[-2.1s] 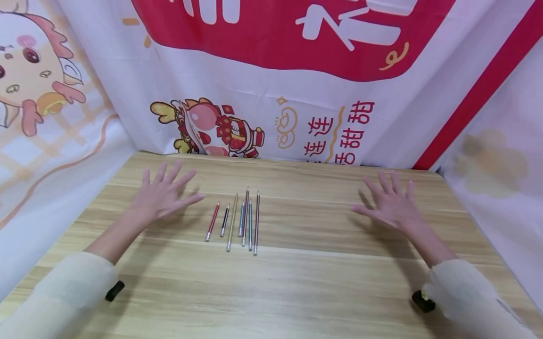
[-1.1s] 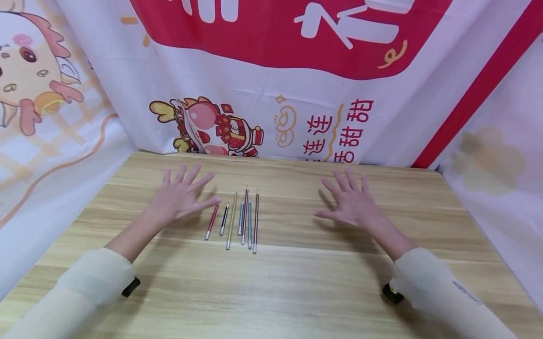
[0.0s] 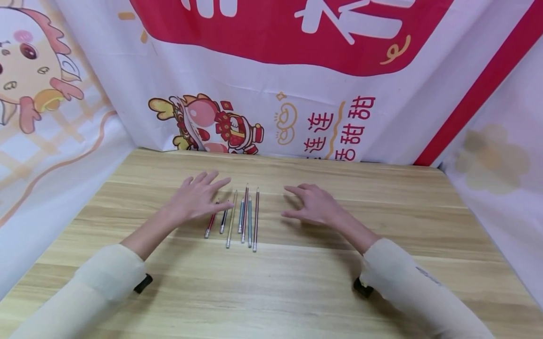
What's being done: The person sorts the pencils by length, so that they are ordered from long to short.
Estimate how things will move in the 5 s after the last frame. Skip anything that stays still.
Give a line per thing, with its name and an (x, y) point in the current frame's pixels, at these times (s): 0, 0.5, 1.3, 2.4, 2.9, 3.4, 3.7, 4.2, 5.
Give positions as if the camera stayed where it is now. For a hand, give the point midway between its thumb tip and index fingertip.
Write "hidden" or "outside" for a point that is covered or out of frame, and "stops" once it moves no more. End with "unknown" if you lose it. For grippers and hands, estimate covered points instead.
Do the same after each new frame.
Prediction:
long dark red striped pencil: (256, 219) (256, 219) (256, 219) (264, 219) (273, 218) (281, 217) (290, 217) (308, 215) (322, 214)
left hand: (227, 190) (233, 194) (237, 198) (240, 198) (245, 201) (247, 202) stops
right hand: (280, 200) (265, 202) (251, 209) (255, 208) (263, 208) (269, 206) (278, 204) (296, 202) (311, 201)

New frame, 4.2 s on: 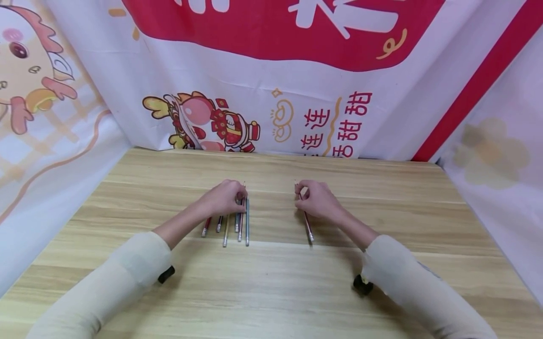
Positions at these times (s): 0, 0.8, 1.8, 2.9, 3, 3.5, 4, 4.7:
long dark red striped pencil: (305, 213) (319, 212) (342, 212) (358, 214) (358, 215) (363, 214) (366, 214) (368, 213)
right hand: (292, 200) (307, 198) (331, 197) (347, 200) (347, 200) (350, 200) (354, 200) (356, 201)

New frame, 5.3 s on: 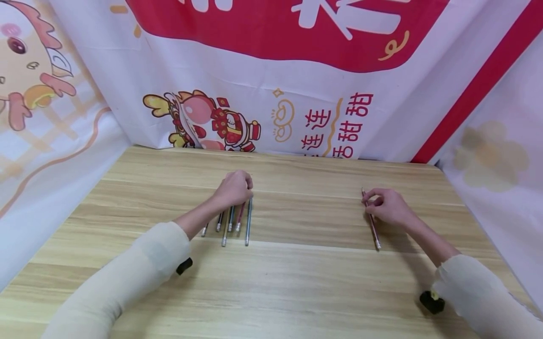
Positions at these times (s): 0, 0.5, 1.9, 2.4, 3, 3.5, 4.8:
long pink-red pencil: (243, 205) (262, 203) (297, 211) (306, 213) (318, 215) (326, 218) (341, 218)
left hand: (246, 193) (264, 194) (298, 198) (307, 201) (319, 203) (327, 206) (340, 204)

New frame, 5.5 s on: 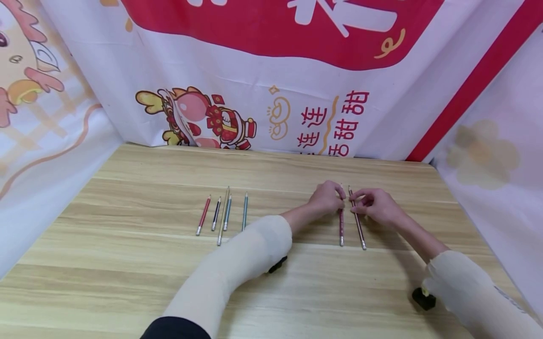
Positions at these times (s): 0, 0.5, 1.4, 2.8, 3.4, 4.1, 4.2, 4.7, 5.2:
left hand: (339, 204) (340, 204) (340, 208) (328, 203) (306, 195) (279, 191) (276, 190) (256, 188) (242, 191)
right hand: (346, 205) (347, 205) (346, 205) (346, 203) (341, 196) (318, 196) (315, 196) (297, 197) (281, 199)

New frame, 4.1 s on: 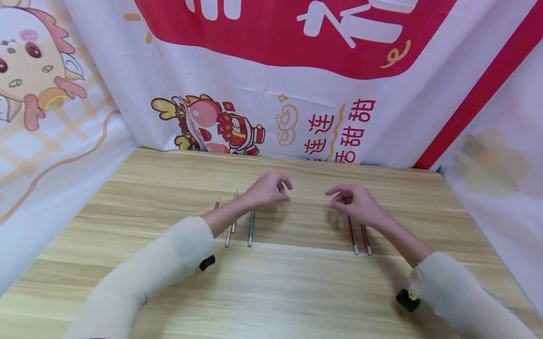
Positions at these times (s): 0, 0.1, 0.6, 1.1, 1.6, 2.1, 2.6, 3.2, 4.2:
yellow pencil: (230, 229) (230, 229) (230, 229) (230, 229) (230, 229) (230, 229) (230, 229) (230, 229) (232, 217)
left hand: (287, 195) (283, 194) (264, 191) (251, 194) (238, 194) (229, 196) (224, 200) (219, 201) (218, 200)
right hand: (324, 200) (322, 200) (304, 201) (288, 203) (272, 204) (251, 204) (239, 204) (229, 205) (226, 211)

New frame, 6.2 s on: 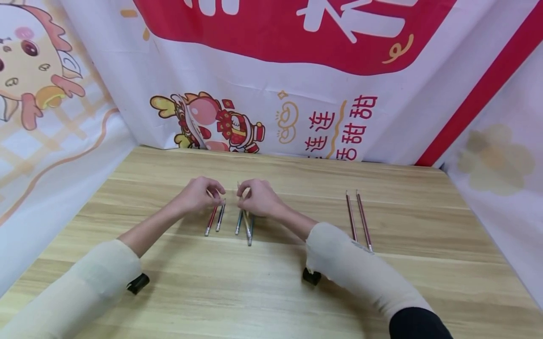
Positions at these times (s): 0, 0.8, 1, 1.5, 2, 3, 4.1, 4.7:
yellow pencil: (243, 211) (258, 213) (264, 212) (277, 211) (287, 211) (308, 212) (324, 214) (330, 215)
left hand: (220, 199) (233, 201) (239, 202) (248, 205) (250, 205) (255, 210) (261, 209) (261, 209)
right hand: (234, 200) (250, 202) (256, 201) (268, 200) (279, 200) (301, 200) (317, 204) (323, 204)

